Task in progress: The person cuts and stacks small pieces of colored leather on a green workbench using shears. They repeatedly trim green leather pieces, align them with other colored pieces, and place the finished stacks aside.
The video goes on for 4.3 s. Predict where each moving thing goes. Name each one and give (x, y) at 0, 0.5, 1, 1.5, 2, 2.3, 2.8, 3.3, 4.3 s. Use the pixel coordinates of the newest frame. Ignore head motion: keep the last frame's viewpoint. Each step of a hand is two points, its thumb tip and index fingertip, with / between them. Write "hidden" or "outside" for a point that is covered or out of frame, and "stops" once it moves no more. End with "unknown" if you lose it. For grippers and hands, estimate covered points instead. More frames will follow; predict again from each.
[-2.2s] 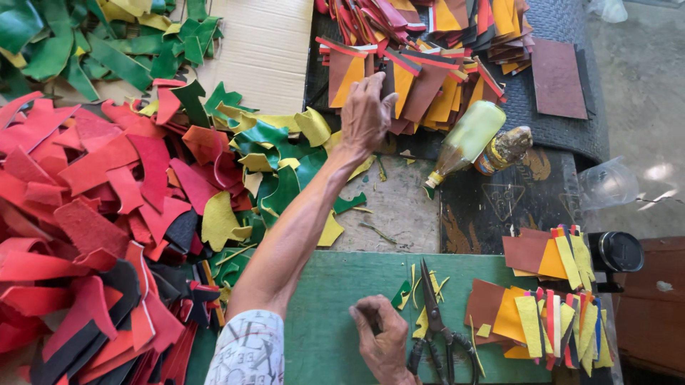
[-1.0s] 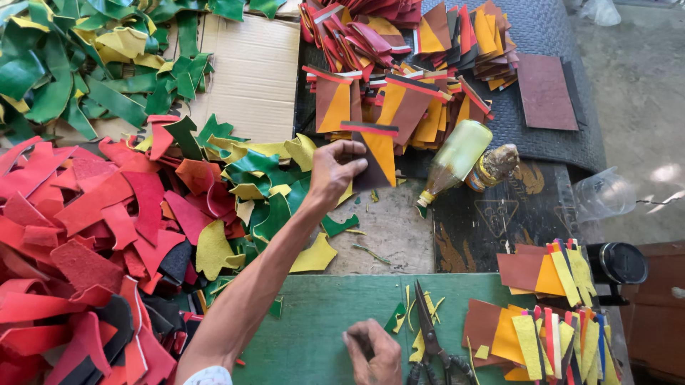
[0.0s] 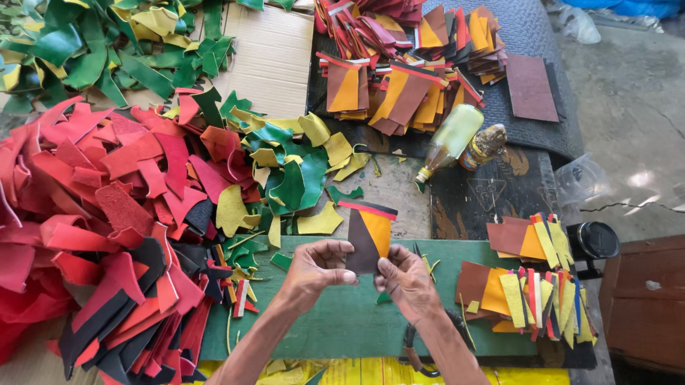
brown and orange leather patchwork piece with red and black strip: (369, 235) (369, 264) (350, 274) (349, 281) stops
left hand: (353, 276)/(353, 249) (354, 296)/(354, 269) (338, 307)/(338, 282) (318, 285)/(321, 267) (327, 297)/(330, 274) (326, 301)/(329, 279) (326, 303)/(328, 281) (332, 307)/(332, 284) (345, 299)/(347, 273)
right hand: (383, 260)/(381, 253) (379, 286)/(381, 273) (397, 295)/(393, 276) (388, 299)/(381, 287) (379, 309)/(374, 285) (376, 309)/(372, 285) (376, 307)/(372, 286) (367, 308)/(365, 273) (359, 310)/(354, 276)

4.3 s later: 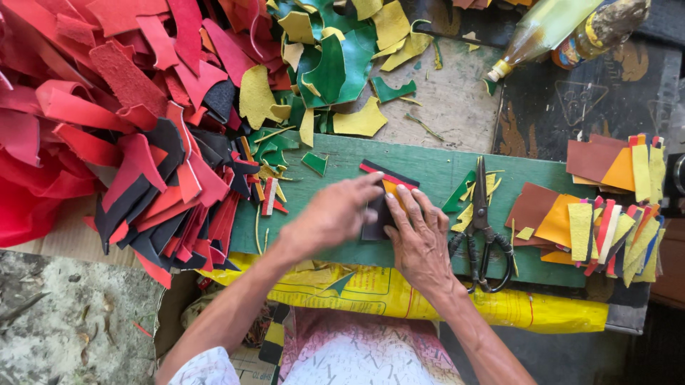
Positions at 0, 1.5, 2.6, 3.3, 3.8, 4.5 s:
left hand: (376, 216)/(382, 190) (401, 150)/(411, 138) (401, 157)/(411, 147) (400, 154)/(409, 144) (398, 155)/(407, 146) (393, 162)/(409, 145)

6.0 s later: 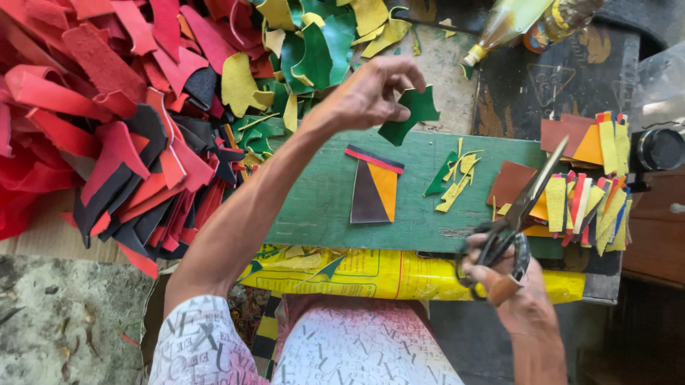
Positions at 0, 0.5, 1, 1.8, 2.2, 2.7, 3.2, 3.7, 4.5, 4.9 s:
green leather piece: (410, 113) (428, 109) (444, 135) (445, 136) (445, 136) (447, 139) (449, 144) (448, 149) (447, 172) (445, 177)
black metal shears: (512, 222) (441, 232) (434, 222) (436, 219) (436, 219) (437, 223) (436, 227) stops
left hand: (405, 117)/(418, 91) (426, 130)/(434, 95) (441, 157)/(453, 118) (439, 157)/(453, 121) (440, 157)/(452, 122) (442, 162)/(454, 125) (445, 165)/(457, 129) (444, 168)/(456, 127) (442, 191)/(456, 148) (439, 196)/(456, 154)
right hand: (473, 271)/(477, 241) (416, 252)/(416, 253) (409, 244)/(411, 239) (408, 239)/(414, 245) (407, 238)/(414, 245) (415, 237)/(417, 244) (416, 241)/(416, 250) (414, 244)/(415, 254) (416, 242)/(414, 247) (412, 243)/(408, 253)

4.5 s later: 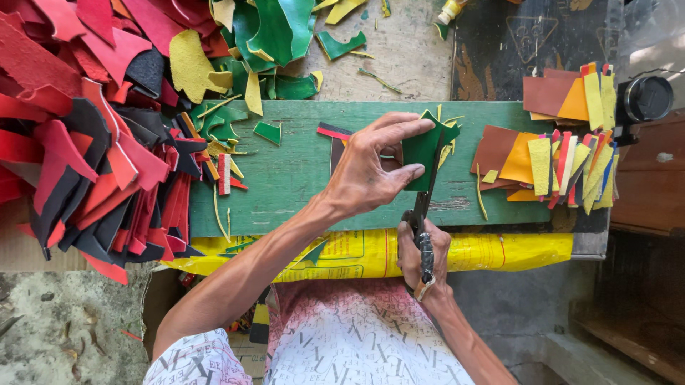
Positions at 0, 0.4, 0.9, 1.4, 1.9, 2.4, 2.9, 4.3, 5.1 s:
green leather piece: (425, 151) (423, 155) (424, 169) (428, 171) (369, 104) (369, 122) stops
black metal shears: (421, 214) (418, 214) (422, 217) (426, 219) (443, 171) (428, 169) stops
left hand: (422, 172)/(432, 124) (419, 177)/(432, 130) (419, 189)/(435, 146) (421, 190)/(436, 151) (361, 101)/(370, 86) (362, 113)/(370, 102) stops
right hand: (402, 224)/(401, 230) (398, 226)/(396, 236) (404, 222)/(402, 231) (406, 222)/(405, 238) (420, 203)/(460, 194) (388, 197)/(393, 173) (353, 193)/(357, 154) stops

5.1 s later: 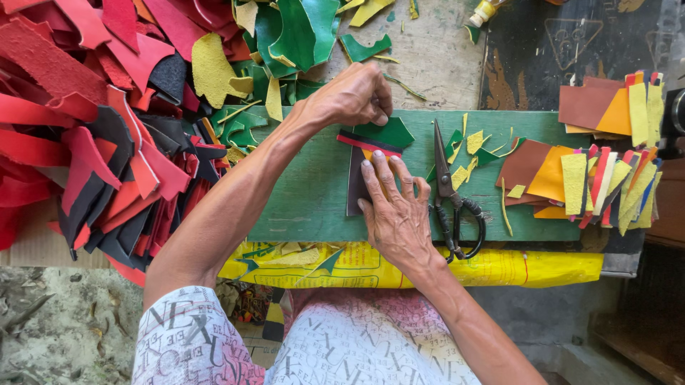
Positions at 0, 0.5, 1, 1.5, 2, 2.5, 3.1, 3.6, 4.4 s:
left hand: (380, 122)/(387, 112) (377, 119)/(385, 112) (376, 119)/(382, 113) (352, 177)/(363, 149) (354, 195)/(369, 156) stops
right hand: (364, 204)/(368, 165) (364, 205)/(366, 165) (363, 205)/(365, 165) (364, 204)/(368, 160) (393, 190)/(387, 162) (405, 131)/(402, 121) (401, 133)/(397, 120) (401, 124)/(398, 116) (399, 123)/(398, 118)

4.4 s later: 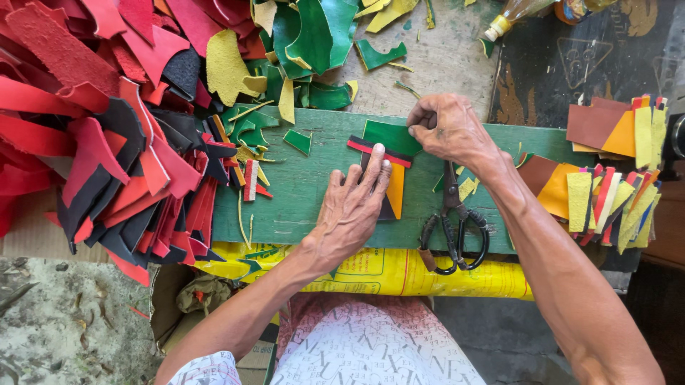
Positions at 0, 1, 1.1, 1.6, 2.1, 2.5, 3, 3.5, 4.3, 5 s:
green leather piece: (393, 137) (394, 135) (394, 135) (392, 134) (392, 134) (392, 134) (424, 112) (398, 136) (422, 139) (434, 173)
black metal shears: (452, 199) (452, 199) (452, 199) (452, 199) (452, 199) (452, 199) (452, 199) (452, 199) (445, 250) (425, 239)
left hand: (365, 202)/(383, 160) (365, 196)/(383, 160) (365, 198)/(384, 160) (364, 201)/(383, 160) (365, 199)/(383, 158) (363, 198)/(384, 159) (387, 191)/(390, 171) (390, 143)/(390, 117) (415, 151)/(418, 122) (425, 184)/(431, 154)
right hand: (414, 130)/(413, 125) (417, 128)/(415, 122) (417, 128)/(415, 122) (417, 128)/(416, 123) (414, 126)/(416, 120) (416, 127)/(419, 118) (451, 119)/(470, 103) (439, 209)/(462, 195) (419, 291)/(424, 289) (397, 267)/(409, 263)

